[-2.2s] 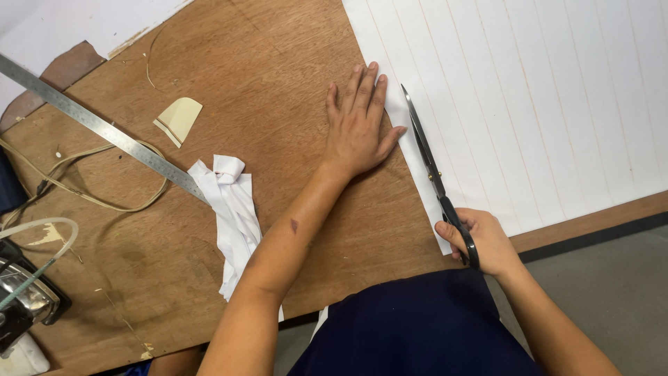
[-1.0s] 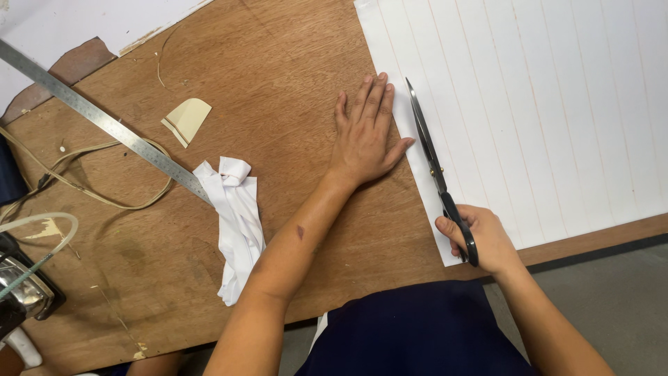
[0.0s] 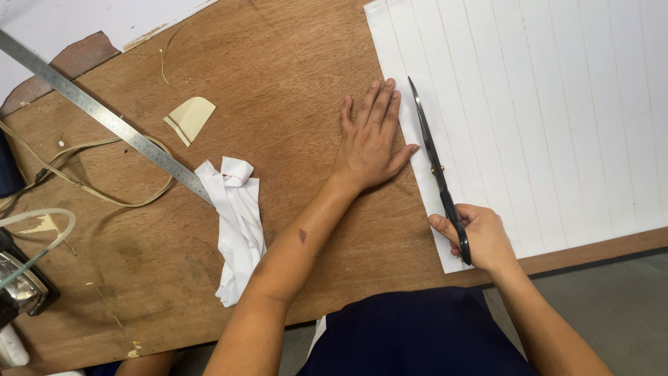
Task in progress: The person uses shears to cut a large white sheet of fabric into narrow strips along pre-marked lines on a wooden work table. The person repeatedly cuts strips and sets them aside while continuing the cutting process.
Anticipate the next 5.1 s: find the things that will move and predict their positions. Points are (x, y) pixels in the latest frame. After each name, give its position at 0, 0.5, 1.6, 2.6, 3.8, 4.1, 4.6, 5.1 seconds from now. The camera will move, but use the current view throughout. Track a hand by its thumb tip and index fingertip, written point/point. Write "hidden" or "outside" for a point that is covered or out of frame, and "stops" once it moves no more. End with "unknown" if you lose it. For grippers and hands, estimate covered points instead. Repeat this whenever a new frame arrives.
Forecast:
black-handled shears: (438, 174) (438, 166) (432, 152) (425, 130) (419, 103) stops
right hand: (427, 217)/(451, 239) (431, 206)/(445, 227) (420, 195)/(441, 217) (414, 170)/(431, 194) (414, 140)/(422, 165) (408, 143)/(422, 166) (407, 144)/(424, 166) (411, 136)/(420, 160)

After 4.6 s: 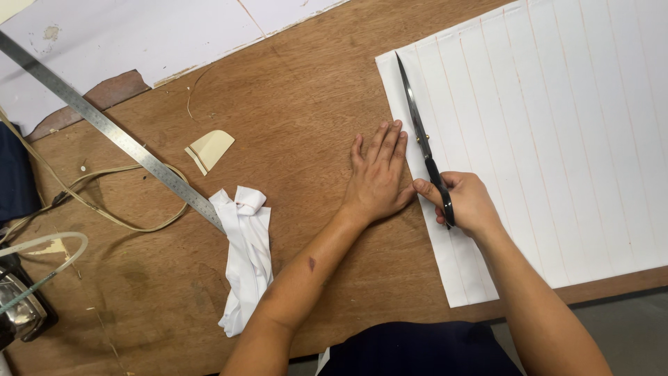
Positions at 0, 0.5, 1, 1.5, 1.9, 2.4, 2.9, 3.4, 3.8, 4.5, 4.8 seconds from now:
black-handled shears: (424, 142) (425, 141) (440, 162) outside (643, 320) (566, 315) (534, 299) (511, 293) (500, 289) (641, 332) (595, 282)
narrow white fabric strip: hidden (418, 175) (418, 175) (415, 169) (397, 167) (383, 152) (240, 222) (191, 242) (202, 237) (270, 246) hidden
left hand: (419, 186)/(401, 135) (423, 187)/(403, 137) (422, 187)/(403, 140) (422, 199)/(418, 172) (412, 197)/(399, 181) (392, 173)/(379, 175) (216, 266)/(214, 255) (169, 284)/(155, 242) (196, 323)/(188, 277) (313, 270)/(304, 260) (453, 282)/(453, 271)
right hand: (414, 182)/(430, 202) (418, 175)/(425, 197) (444, 211)/(455, 226) (625, 298)/(611, 308) (625, 306)/(609, 319) (554, 297)/(550, 320) (521, 291)/(517, 298) (498, 278)/(500, 291) (489, 274)/(489, 285) (619, 319)/(607, 327) (558, 331)/(562, 334)

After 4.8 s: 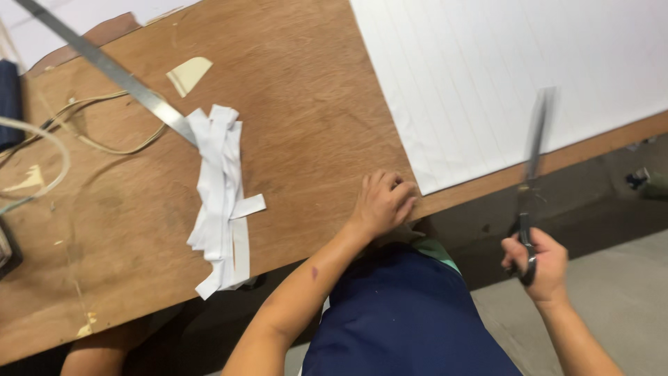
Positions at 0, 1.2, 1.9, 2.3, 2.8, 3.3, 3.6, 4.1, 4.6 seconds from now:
black-handled shears: (529, 193) (460, 243) (460, 245) (459, 247) (458, 247) (460, 249) (461, 249) (453, 231) (451, 231)
left hand: (411, 199)/(411, 188) (429, 190)/(428, 183) (428, 189)/(427, 184) (428, 190)/(427, 185) stops
right hand: (509, 245)/(514, 251) (463, 288)/(470, 295) (463, 291)/(474, 302) (459, 290)/(473, 305) (456, 290)/(474, 307) (458, 291)/(479, 309) (460, 294)/(478, 308) (455, 272)/(465, 285) (451, 270)/(464, 286)

